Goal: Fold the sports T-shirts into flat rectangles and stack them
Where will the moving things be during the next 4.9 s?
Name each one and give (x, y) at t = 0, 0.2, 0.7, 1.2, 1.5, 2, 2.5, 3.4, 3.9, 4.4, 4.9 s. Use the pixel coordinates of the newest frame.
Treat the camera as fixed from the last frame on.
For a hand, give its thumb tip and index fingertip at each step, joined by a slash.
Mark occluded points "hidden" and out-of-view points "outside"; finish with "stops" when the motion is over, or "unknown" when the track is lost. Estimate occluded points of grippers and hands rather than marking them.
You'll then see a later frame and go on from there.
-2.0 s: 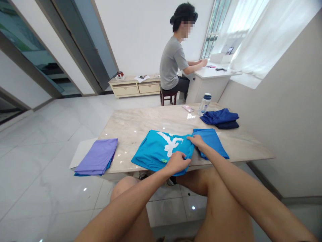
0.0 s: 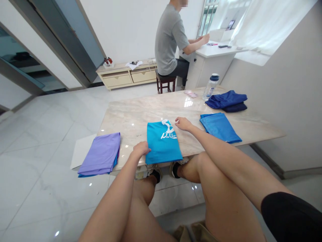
turquoise T-shirt with white print: (164, 143) (163, 145) (163, 146) (164, 146) (164, 148) (163, 145) (161, 146) (148, 115) (148, 121) (157, 144) (161, 145)
left hand: (151, 151)/(147, 150) (150, 146)/(145, 149) (148, 133)/(146, 137) (150, 128)/(149, 126) (160, 138)/(159, 132) (153, 136)/(151, 130) (151, 137)/(146, 142) (133, 117)/(130, 119) (127, 116)/(121, 127) (132, 133)/(127, 131) (159, 150)/(160, 140)
right hand: (176, 124)/(175, 122) (172, 124)/(169, 123) (160, 124)/(159, 120) (166, 116)/(163, 115) (161, 141)/(166, 144) (163, 145)/(170, 146) (169, 137)/(173, 139) (168, 101)/(171, 104) (165, 100)/(173, 107) (168, 124)/(171, 124) (167, 135)/(165, 130)

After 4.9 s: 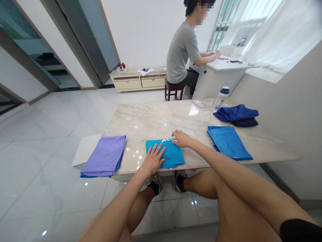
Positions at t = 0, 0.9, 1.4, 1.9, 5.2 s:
turquoise T-shirt with white print: (166, 153) (200, 135) (283, 139) (231, 144) (231, 144)
left hand: (164, 158)/(166, 147) (167, 133)/(167, 128) (168, 136)/(168, 131) (169, 137)/(167, 132) (168, 223)/(164, 216)
right hand: (172, 143)/(171, 137) (204, 125)/(208, 123) (296, 118)/(306, 120) (251, 158)/(255, 159) unknown

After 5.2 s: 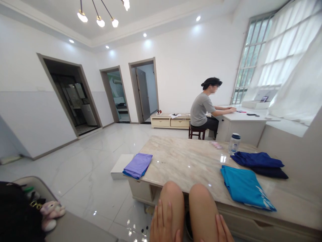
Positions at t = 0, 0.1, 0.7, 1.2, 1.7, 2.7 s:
left hand: (169, 227)/(168, 204) (170, 229)/(167, 205) (164, 222)/(154, 202) (171, 238)/(166, 211) (165, 234)/(154, 208) (159, 232)/(148, 207)

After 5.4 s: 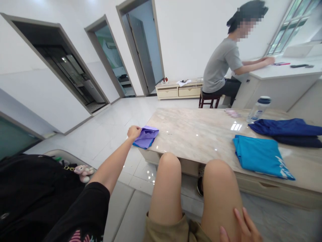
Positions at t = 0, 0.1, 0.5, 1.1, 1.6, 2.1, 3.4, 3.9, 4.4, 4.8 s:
lavender T-shirt with colorful print: (146, 136) (146, 134) (166, 115) (180, 144) (191, 153) (181, 109) (198, 142) (198, 148) (198, 151) (199, 151)
left hand: (141, 129)/(141, 130) (140, 123)/(139, 123) (137, 51)/(137, 54) (89, 56)/(98, 63) (113, 112)/(115, 111) (176, 147)/(177, 149) (180, 147)/(178, 140) (170, 155)/(170, 152) (166, 136)/(165, 135) (168, 132)/(165, 134)

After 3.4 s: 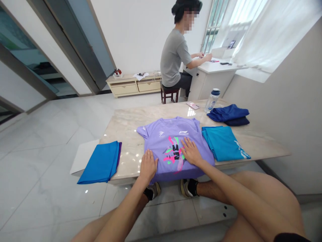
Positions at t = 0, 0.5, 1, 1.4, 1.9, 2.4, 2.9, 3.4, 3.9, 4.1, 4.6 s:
lavender T-shirt with colorful print: (174, 147) (175, 155) (174, 155) (176, 156) (175, 155) (174, 156) (173, 156) (176, 155) (176, 154) (171, 154) (158, 155)
left hand: (156, 159)/(152, 151) (146, 178)/(146, 171) (136, 150)/(134, 149) (136, 145)/(132, 149) (129, 149)/(122, 151) (129, 153)/(124, 156) (124, 153)/(122, 154) (149, 136)/(148, 135) (158, 154)/(153, 146) (154, 152)/(149, 143) (141, 152)/(136, 144)
right hand: (181, 149)/(181, 141) (186, 153)/(185, 150) (178, 146)/(176, 145) (177, 143)/(174, 142) (178, 145)/(175, 144) (179, 145)/(178, 146) (179, 145)/(177, 147) (181, 146)/(180, 147) (187, 144)/(184, 143) (195, 136)/(191, 135) (197, 135)/(195, 134)

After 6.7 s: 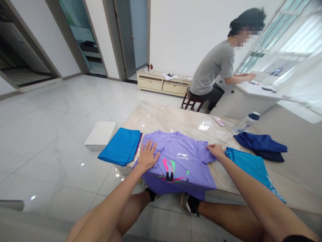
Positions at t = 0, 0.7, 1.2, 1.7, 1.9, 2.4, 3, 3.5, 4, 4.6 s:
lavender T-shirt with colorful print: (175, 162) (174, 161) (174, 162) (175, 162) (173, 161) (173, 161) (186, 171) (184, 148) (182, 134) (181, 135)
left hand: (159, 153)/(156, 143) (160, 155)/(157, 145) (161, 156)/(159, 146) (161, 157)/(162, 149) (153, 146)/(154, 140) (153, 149)/(150, 143) (168, 150)/(163, 147) (166, 111)/(164, 111) (161, 118)/(161, 117) (161, 146)/(160, 143)
right hand: (205, 144)/(206, 146) (211, 148)/(215, 153) (217, 151)/(220, 152) (188, 147)/(186, 147) (192, 146)/(190, 144) (192, 151)/(192, 147) (214, 149)/(210, 147) (210, 116)/(209, 115) (212, 126)/(207, 123) (201, 151)/(199, 147)

